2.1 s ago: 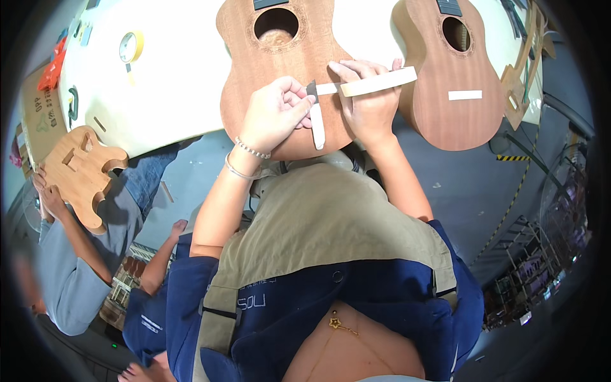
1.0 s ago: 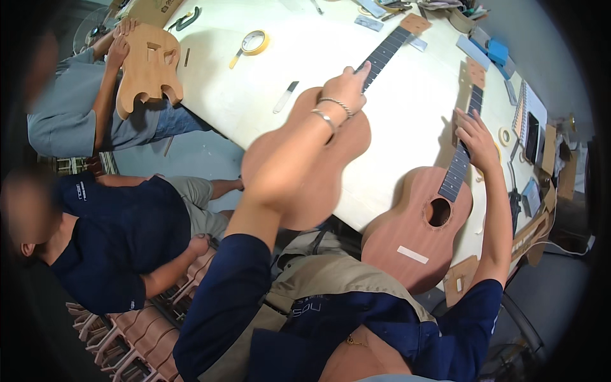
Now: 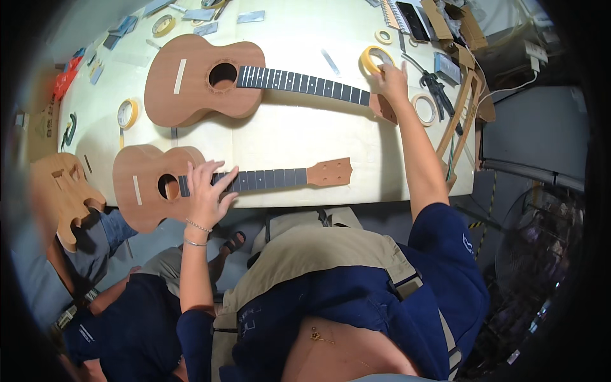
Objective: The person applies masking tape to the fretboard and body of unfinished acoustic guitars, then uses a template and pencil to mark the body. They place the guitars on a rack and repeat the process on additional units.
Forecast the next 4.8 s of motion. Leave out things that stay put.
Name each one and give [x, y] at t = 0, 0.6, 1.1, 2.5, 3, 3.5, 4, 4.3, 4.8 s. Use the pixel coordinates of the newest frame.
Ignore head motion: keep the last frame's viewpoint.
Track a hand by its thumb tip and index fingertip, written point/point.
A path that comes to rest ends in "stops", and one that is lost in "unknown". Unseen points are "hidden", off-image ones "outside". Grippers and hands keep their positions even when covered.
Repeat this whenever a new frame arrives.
yellow masking tape roll: [377, 62] [303, 158] [346, 164] [336, 176] [328, 180] [343, 152] [340, 152] [340, 193] [305, 171]
flat knife with white handle: [175, 132] [175, 132] [175, 132] [175, 132] [186, 146] [289, 164] [293, 168] [292, 162] [291, 171]
left hand: [230, 191]/[236, 169] [284, 163]/[284, 160] [181, 183]/[179, 180] [274, 170]/[265, 150] [191, 154]/[184, 158] [291, 175]/[280, 156] [296, 173]/[287, 153] [295, 177]/[288, 154] [288, 174]/[285, 170]
right hand: [375, 70]/[380, 67] [307, 163]/[316, 133] [341, 168]/[359, 142] [309, 180]/[326, 158] [302, 188]/[316, 158] [303, 160]/[328, 130] [301, 163]/[321, 131] [303, 198]/[306, 191] [308, 178]/[321, 155]

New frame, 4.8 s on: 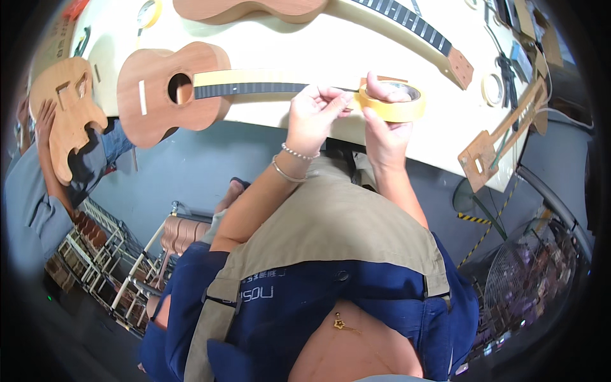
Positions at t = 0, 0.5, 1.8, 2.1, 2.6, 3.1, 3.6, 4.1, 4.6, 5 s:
yellow masking tape roll: [391, 100] [425, 103] [415, 100] [416, 102] [413, 101] [445, 114] [459, 64] [492, 96] [484, 100] [483, 100]
flat knife with white handle: [344, 98] [339, 108] hidden hidden [345, 94] [349, 80] [333, 23] stops
left hand: [345, 99]/[342, 94] [199, 89]/[195, 86] [361, 126]/[363, 88] [320, 118]/[318, 110] [351, 98]/[339, 73] [350, 96]/[343, 69] [420, 50]/[416, 49] outside outside outside
right hand: [372, 112]/[394, 90] [393, 90]/[438, 68] [388, 85]/[422, 76] [389, 88]/[412, 72] [382, 87]/[398, 71] [404, 105]/[418, 88] [449, 64]/[461, 49] [467, 75]/[504, 74] [471, 82]/[501, 94] [469, 79]/[496, 93]

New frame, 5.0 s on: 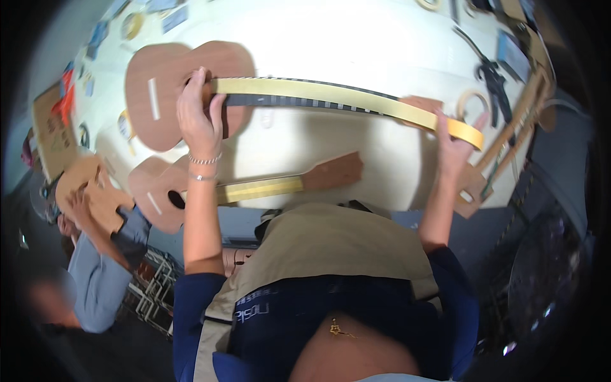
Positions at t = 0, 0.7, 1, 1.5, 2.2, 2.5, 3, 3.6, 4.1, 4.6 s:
yellow masking tape roll: [460, 132] [449, 137] [425, 98] [429, 97] [433, 97] [416, 119] [402, 150] [411, 125] [410, 112] [420, 105]
flat knife with white handle: [267, 117] [267, 117] [272, 91] [326, 92] [342, 91] [340, 90] [339, 121] stops
left hand: [224, 94]/[202, 69] [389, 147]/[397, 115] [268, 92]/[261, 99] [328, 93]/[320, 85] [349, 95]/[338, 63] [347, 92]/[337, 61] [348, 113]/[340, 91] [191, 86]/[188, 85] [192, 87]/[187, 88] [224, 112]/[184, 84]
right hand: [438, 113]/[480, 112] [426, 102]/[449, 93] [387, 67]/[409, 53] [387, 72]/[400, 56] [387, 73]/[395, 60] [361, 104]/[362, 90] [368, 116]/[415, 79] [405, 83]/[450, 62] [405, 85]/[461, 71] [397, 78]/[455, 72]

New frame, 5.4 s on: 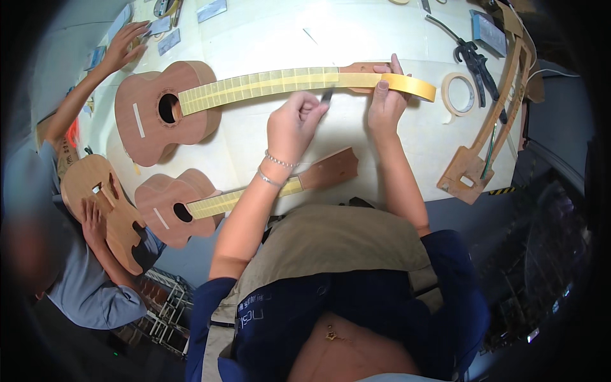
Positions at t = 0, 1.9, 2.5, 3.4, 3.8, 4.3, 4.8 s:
unfinished wooden acoustic guitar: [182, 212] [200, 250] [144, 298] [189, 299] [193, 320] [179, 346] [203, 347]
unfinished wooden acoustic guitar: [170, 108] [115, 224] [137, 281] [211, 321] [209, 337] [194, 358] [215, 352]
yellow masking tape roll: [408, 87] [362, 6] stops
flat knife with white handle: [324, 100] [256, 187] hidden hidden hidden hidden hidden
left hand: [322, 110]/[315, 106] [56, 194]/[37, 158] [53, 273]/[43, 261] [162, 344]/[151, 339] [230, 349]/[230, 357] [249, 340]/[254, 346] [241, 336]/[247, 340]
right hand: [383, 80]/[394, 56] [309, 224]/[316, 199] [62, 296]/[53, 297] [177, 313]/[161, 310] [185, 344]/[177, 338] [178, 366]/[177, 366] [210, 372]/[210, 373]

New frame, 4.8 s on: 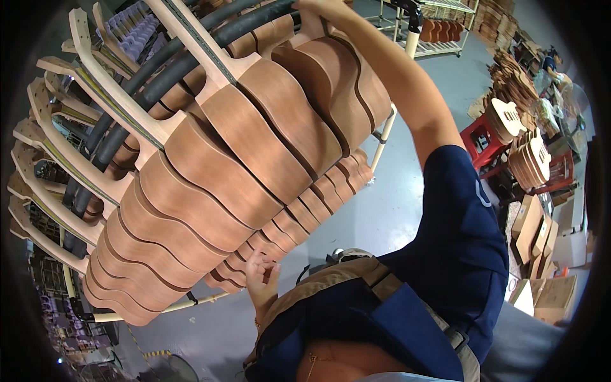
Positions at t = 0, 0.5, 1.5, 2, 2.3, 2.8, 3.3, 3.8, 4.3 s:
unfinished wooden acoustic guitar: [351, 67] [362, 87] [362, 97] [362, 97] [362, 97] [362, 97] hidden hidden hidden
unfinished wooden acoustic guitar: [315, 76] [325, 101] [325, 101] [325, 101] [325, 101] [325, 101] hidden hidden hidden
unfinished wooden acoustic guitar: hidden hidden [350, 155] [388, 180] [397, 246] [341, 372] outside outside outside
unfinished wooden acoustic guitar: hidden hidden [351, 161] [385, 186] [392, 242] outside outside outside outside
left hand: [278, 266]/[260, 247] [283, 266]/[269, 247] [337, 131]/[331, 130] [387, 189]/[381, 178] [388, 260]/[397, 246] outside outside outside outside
right hand: [296, 2]/outside [385, 71]/[388, 64] [386, 294]/[390, 288] [385, 270]/[389, 264] [370, 257]/[397, 249] [331, 376]/[340, 379] outside outside outside

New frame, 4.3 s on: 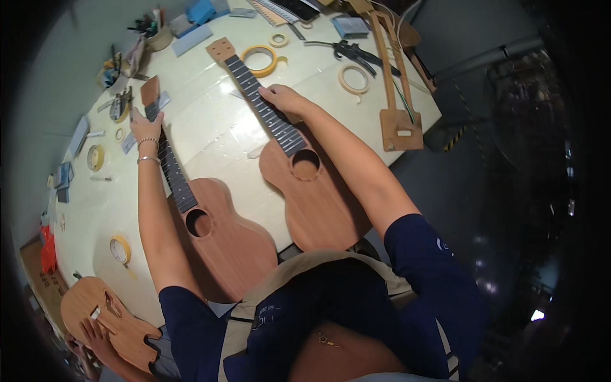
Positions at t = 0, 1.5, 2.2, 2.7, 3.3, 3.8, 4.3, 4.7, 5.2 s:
slotted wooden template: [394, 95] [383, 100] [372, 128] [286, 144] [308, 163] [311, 161] [307, 150] [225, 188] [200, 199]
green pencil: [405, 100] [410, 107] [413, 163] [320, 163] [375, 200] [352, 175] [371, 150] [286, 199] [213, 236]
left hand: [161, 114]/[133, 108] [290, 208]/[262, 203] [347, 234]/[307, 224] [353, 232]/[313, 220] [353, 232]/[325, 215] [356, 230]/[327, 214] [314, 252]/[274, 240] [214, 285]/[189, 266] [262, 287]/[217, 276]
right hand: [264, 89]/[269, 97] [398, 101]/[393, 87] [396, 170]/[396, 146] [313, 180]/[293, 153] [356, 195]/[346, 192] [337, 183]/[339, 188] [349, 139]/[364, 139] [263, 182]/[284, 183] [219, 230]/[200, 216]

